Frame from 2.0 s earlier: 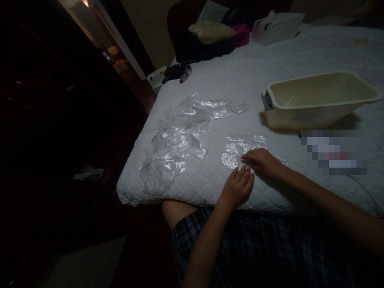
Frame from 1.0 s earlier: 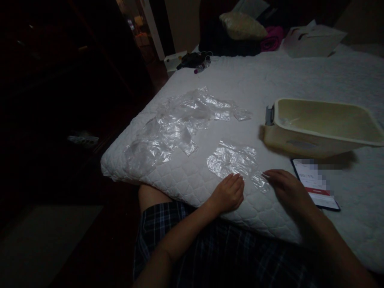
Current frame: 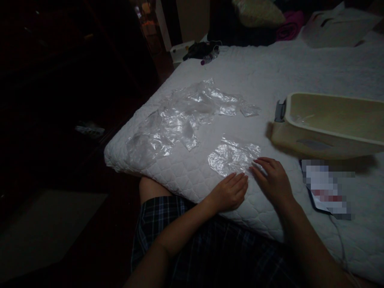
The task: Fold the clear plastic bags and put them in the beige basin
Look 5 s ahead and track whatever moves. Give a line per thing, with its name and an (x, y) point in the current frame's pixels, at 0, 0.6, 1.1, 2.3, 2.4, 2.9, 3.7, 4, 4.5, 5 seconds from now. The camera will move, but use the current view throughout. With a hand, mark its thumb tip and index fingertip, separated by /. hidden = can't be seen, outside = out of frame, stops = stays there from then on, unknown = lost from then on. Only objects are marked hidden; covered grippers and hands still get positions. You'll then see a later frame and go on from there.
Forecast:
left hand: (243, 196)/(248, 186) (249, 193)/(246, 177) (248, 193)/(247, 176) (221, 143)/(220, 145) (221, 143)/(220, 145) (222, 145)/(219, 143) (219, 146)/(219, 144) (218, 145)/(220, 142) (220, 147)/(219, 142) (219, 143)/(219, 142)
right hand: (252, 169)/(252, 162) (255, 171)/(253, 167) (252, 171)/(250, 169) (254, 150)/(254, 153) (253, 150)/(254, 152) (251, 151)/(252, 150) (253, 154)/(253, 152) (255, 155)/(253, 153) (253, 153)/(253, 151) (252, 153)/(252, 152)

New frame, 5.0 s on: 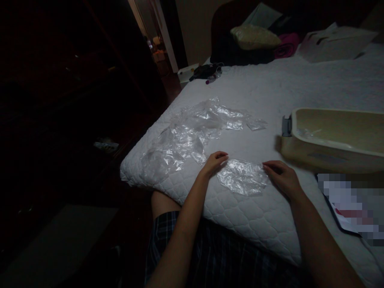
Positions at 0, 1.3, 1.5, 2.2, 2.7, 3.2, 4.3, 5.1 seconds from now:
clear plastic bag: (242, 177) (242, 176) (241, 176) (242, 177) (241, 177) (240, 178) (239, 184) (238, 184)
left hand: (229, 157)/(228, 156) (227, 166)/(224, 165) (227, 166)/(223, 165) (228, 168)/(224, 164) (226, 166)/(225, 165) (226, 170)/(223, 167) (216, 180)/(223, 181) (216, 187)/(220, 186)
right hand: (263, 167)/(264, 165) (261, 174)/(265, 175) (260, 173)/(264, 175) (259, 174)/(263, 174) (260, 173)/(264, 173) (260, 173)/(264, 173) (262, 189)/(261, 187) (228, 203)/(227, 184)

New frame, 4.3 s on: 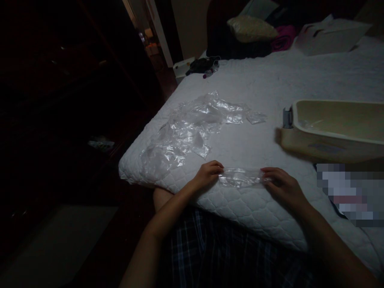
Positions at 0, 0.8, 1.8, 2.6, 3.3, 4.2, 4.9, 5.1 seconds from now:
clear plastic bag: (241, 177) (240, 177) (237, 179) (237, 174) (241, 186) (240, 183) (240, 171) (239, 170)
left hand: (219, 174)/(225, 174) (219, 181)/(222, 180) (225, 196)/(228, 181) (223, 194)/(225, 180) (226, 187)/(231, 183) (231, 185)/(234, 182) (232, 176)/(232, 173) (232, 175)/(232, 172)
right hand: (264, 180)/(263, 179) (230, 196)/(229, 177) (244, 190)/(245, 172) (241, 192)/(231, 183) (249, 188)/(240, 185) (251, 193)/(243, 185) (247, 177)/(247, 178) (246, 174)/(250, 173)

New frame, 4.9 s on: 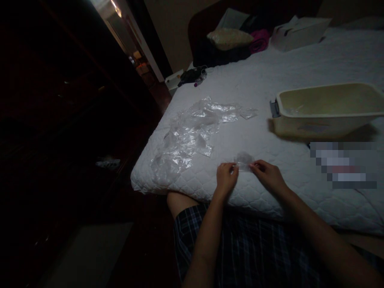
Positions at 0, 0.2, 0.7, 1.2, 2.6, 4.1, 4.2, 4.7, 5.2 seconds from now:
clear plastic bag: (243, 162) (242, 161) (242, 160) (242, 161) (241, 162) (255, 169) (256, 167) (336, 76) (289, 115)
left hand: (237, 167)/(237, 165) (237, 167)/(236, 164) (236, 168)/(236, 161) (238, 170)/(239, 164) (240, 173)/(240, 163) (251, 173)/(246, 171) (252, 170)/(248, 169) (233, 155)/(235, 152) (233, 155)/(236, 152)
right hand: (250, 166)/(251, 167) (249, 163)/(253, 162) (250, 162)/(254, 162) (249, 163)/(252, 162) (248, 172)/(243, 168) (256, 165)/(259, 167) (259, 162)/(261, 163) (336, 73)/(340, 74) (292, 114)/(295, 104)

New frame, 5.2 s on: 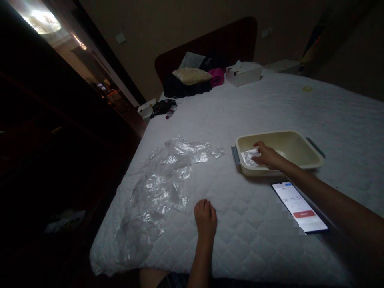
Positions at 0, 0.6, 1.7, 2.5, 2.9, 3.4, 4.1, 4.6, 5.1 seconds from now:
clear plastic bag: hidden hidden hidden hidden hidden (169, 195) (216, 212) (223, 207) (221, 206)
left hand: (209, 206)/(211, 202) (209, 207)/(211, 203) (209, 207)/(211, 203) (208, 210)/(211, 206) (196, 207)/(197, 199) (175, 202)/(179, 198) (203, 202)/(208, 208) (215, 208)/(213, 206) (193, 205)/(208, 207)
right hand: (252, 157)/(252, 147) (247, 163)/(243, 161) (246, 160)/(245, 160) (220, 204)/(214, 193) (219, 201)/(216, 192) (220, 202)/(216, 193) (218, 214)/(220, 200) (231, 203)/(230, 194) (239, 207)/(238, 196)

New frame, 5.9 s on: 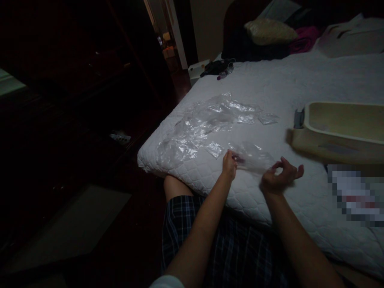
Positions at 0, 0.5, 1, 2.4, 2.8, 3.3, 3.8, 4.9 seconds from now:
clear plastic bag: (253, 158) (255, 163) (249, 163) (257, 184) (260, 188) (265, 189) (258, 183) (262, 172)
left hand: (229, 147)/(235, 153) (221, 149)/(235, 152) (233, 148)/(235, 152) (251, 169)/(248, 172) (237, 168)/(232, 173) (258, 177)/(253, 168) (241, 162)/(250, 160) (243, 158)/(239, 162)
right hand: (272, 167)/(272, 161) (287, 171)/(292, 160) (244, 176)/(247, 162) (290, 163)/(277, 167) (282, 159)/(283, 164) (265, 170)/(260, 168) (279, 156)/(265, 158) (280, 142)/(281, 149)

